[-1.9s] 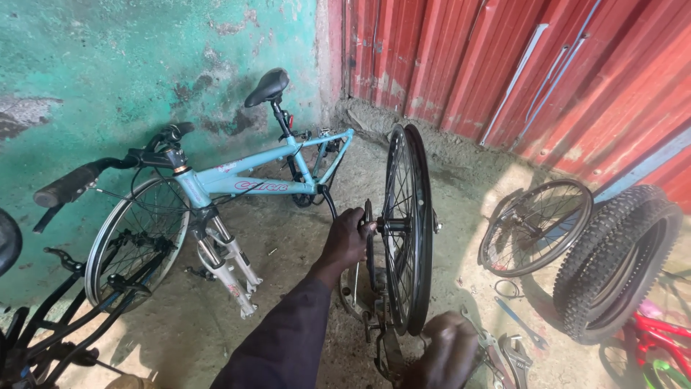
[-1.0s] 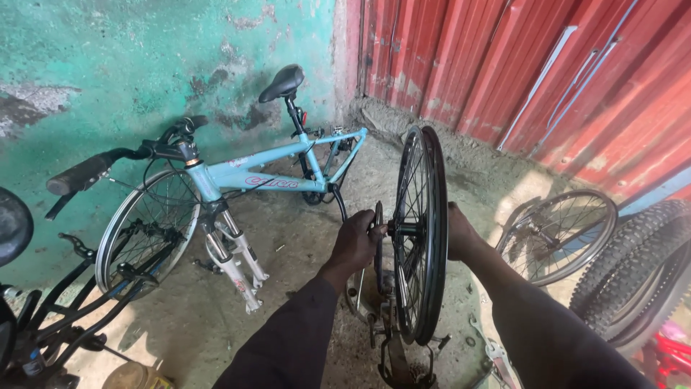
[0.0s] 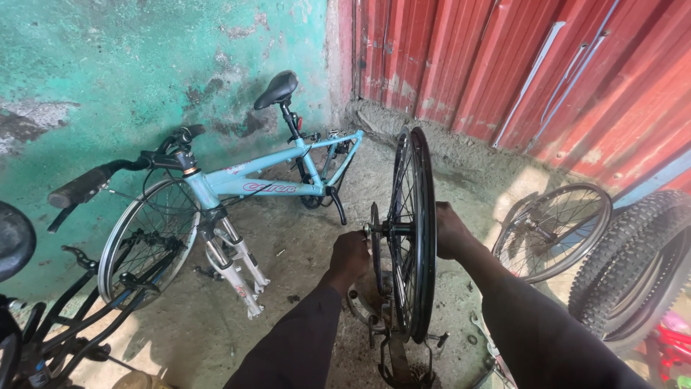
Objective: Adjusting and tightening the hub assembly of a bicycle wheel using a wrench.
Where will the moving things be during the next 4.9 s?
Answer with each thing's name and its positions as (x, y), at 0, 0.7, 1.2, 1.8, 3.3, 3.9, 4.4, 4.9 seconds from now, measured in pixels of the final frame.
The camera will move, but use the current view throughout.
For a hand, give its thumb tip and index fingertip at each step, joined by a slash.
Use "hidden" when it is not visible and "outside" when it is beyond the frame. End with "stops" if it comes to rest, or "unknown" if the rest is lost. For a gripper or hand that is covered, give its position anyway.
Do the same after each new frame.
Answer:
silver combination wrench: (366, 238) (367, 182) (360, 271) (365, 229) (331, 245) (491, 272) (494, 295) (484, 294)
left hand: (366, 237)/(369, 243) (363, 185)/(378, 193) (366, 218)/(369, 223) (375, 242)/(357, 224) (343, 251)/(345, 246) (473, 295)/(469, 262) (376, 258)/(385, 279) (355, 244)/(375, 246)
right hand: (423, 224)/(431, 238) (421, 218)/(430, 235) (424, 218)/(431, 234) (424, 221)/(430, 235) (430, 227)/(433, 236) (474, 277)/(450, 252) (518, 259)/(495, 257) (498, 261)/(478, 263)

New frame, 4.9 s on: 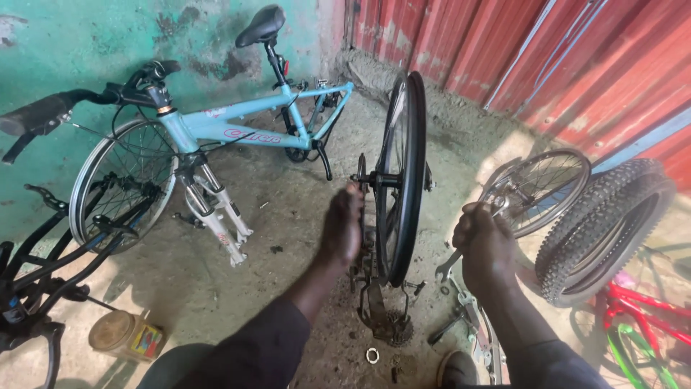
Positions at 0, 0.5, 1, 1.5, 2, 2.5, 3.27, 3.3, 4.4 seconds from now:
black bicycle wheel without a tire: (401, 179) (402, 178) (383, 179) (383, 180) (383, 179) (391, 181) (386, 176) stops
silver combination wrench: (471, 239) (451, 249) (443, 214) (436, 211) (441, 206) (435, 209) (441, 182) (444, 182) (424, 171)
left hand: (348, 187)/(366, 193) (375, 202)/(383, 204) (375, 198)/(374, 200) (367, 167)/(346, 163) (354, 165)/(349, 165) (382, 173)/(359, 167) (351, 159)/(360, 162) (355, 158)/(359, 162) (387, 177)/(360, 163)
right hand: (487, 208)/(468, 210) (450, 219)/(440, 213) (442, 223)/(434, 212) (438, 221)/(430, 210) (445, 208)/(439, 199) (433, 214)/(424, 208) (442, 187)/(430, 186) (445, 183)/(433, 179) (446, 143)/(418, 159)

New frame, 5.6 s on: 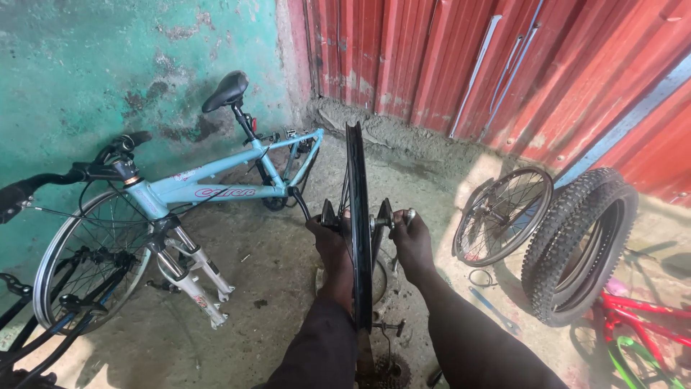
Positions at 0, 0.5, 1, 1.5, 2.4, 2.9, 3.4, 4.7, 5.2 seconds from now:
silver combination wrench: (402, 238) (396, 260) (396, 255) (399, 260) (413, 238) (395, 234) stops
right hand: (399, 212)/(391, 222) (415, 222)/(391, 241) (405, 222)/(396, 231) (397, 233)/(391, 235) (420, 231)/(399, 252) (396, 228)/(385, 240) (403, 228)/(384, 255) (408, 228)/(388, 254) (401, 232)/(384, 252)

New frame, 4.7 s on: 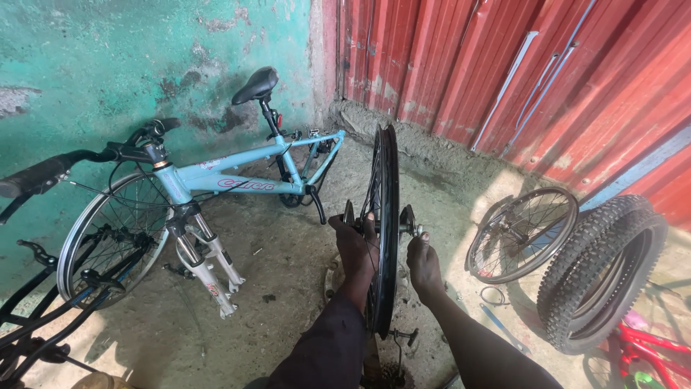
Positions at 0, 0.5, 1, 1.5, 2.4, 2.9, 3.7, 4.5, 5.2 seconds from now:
silver combination wrench: (422, 246) (419, 243) (422, 277) (422, 245) (411, 267) (435, 276) outside stops
left hand: (370, 215)/(345, 217) (371, 216)/(347, 217) (369, 217)/(346, 217) (369, 218)/(346, 216) (372, 215)/(350, 216) (375, 221)/(349, 221) (344, 228)/(344, 222) (355, 228)/(345, 228) (352, 232)/(343, 237)
right hand: (429, 234)/(406, 259) (422, 238)/(401, 257) (421, 232)/(414, 265) (428, 238)/(406, 260) (423, 237)/(409, 265) (451, 244)/(437, 267) (441, 341)/(438, 345) (408, 230)/(411, 220) (414, 229)/(409, 227)

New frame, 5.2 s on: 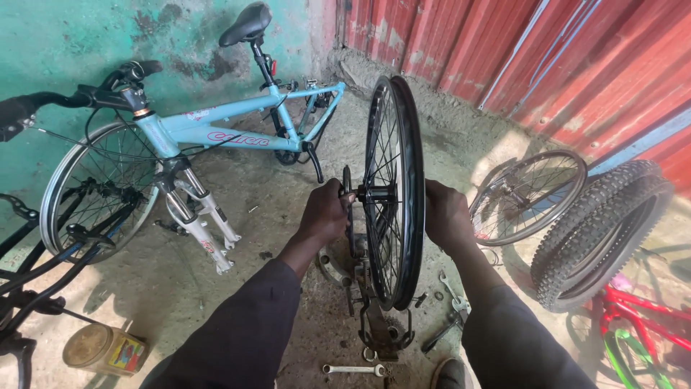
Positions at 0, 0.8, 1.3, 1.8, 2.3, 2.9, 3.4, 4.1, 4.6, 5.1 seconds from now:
black bicycle wheel without a tire: (394, 193) (387, 186) (389, 179) (396, 185) (395, 187) (385, 194) (382, 178) (385, 187) stops
silver combination wrench: (355, 370) (355, 370) (355, 370) (355, 370) (355, 370) (355, 370) hidden hidden (427, 225) (438, 227)
left hand: (353, 193)/(343, 197) (349, 186)/(340, 188) (345, 191)/(337, 171) (346, 171)/(346, 184) (349, 173)/(346, 182) (352, 172)/(345, 166) (351, 158)/(345, 148) (347, 167)/(342, 154) (343, 171)/(342, 161) (347, 172)/(342, 164)
right hand: (420, 190)/(415, 188) (411, 189)/(415, 186) (436, 194)/(426, 177) (437, 175)/(421, 198) (431, 176)/(424, 200) (436, 247)/(433, 258) unknown

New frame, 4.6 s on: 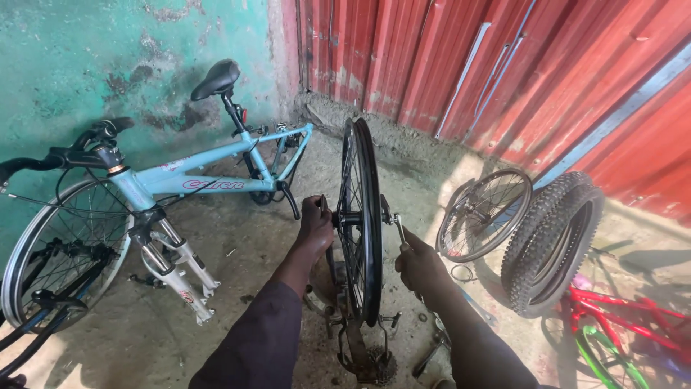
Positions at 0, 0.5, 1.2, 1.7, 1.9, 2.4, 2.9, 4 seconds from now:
silver combination wrench: (406, 246) (417, 246) (412, 244) (398, 236) (396, 239) (395, 251) (393, 227) hidden
left hand: (322, 204)/(319, 195) (325, 205)/(320, 198) (324, 205)/(321, 197) (323, 207)/(318, 200) (322, 209)/(318, 203) (337, 222)/(333, 233) (357, 228)/(341, 238) (356, 228)/(359, 240)
right hand: (408, 245)/(403, 231) (417, 237)/(407, 233) (409, 227)/(400, 224) (398, 238)/(389, 239) (395, 245)/(390, 246) (388, 286)/(388, 289) (392, 262)/(390, 265) (406, 180)/(405, 202)

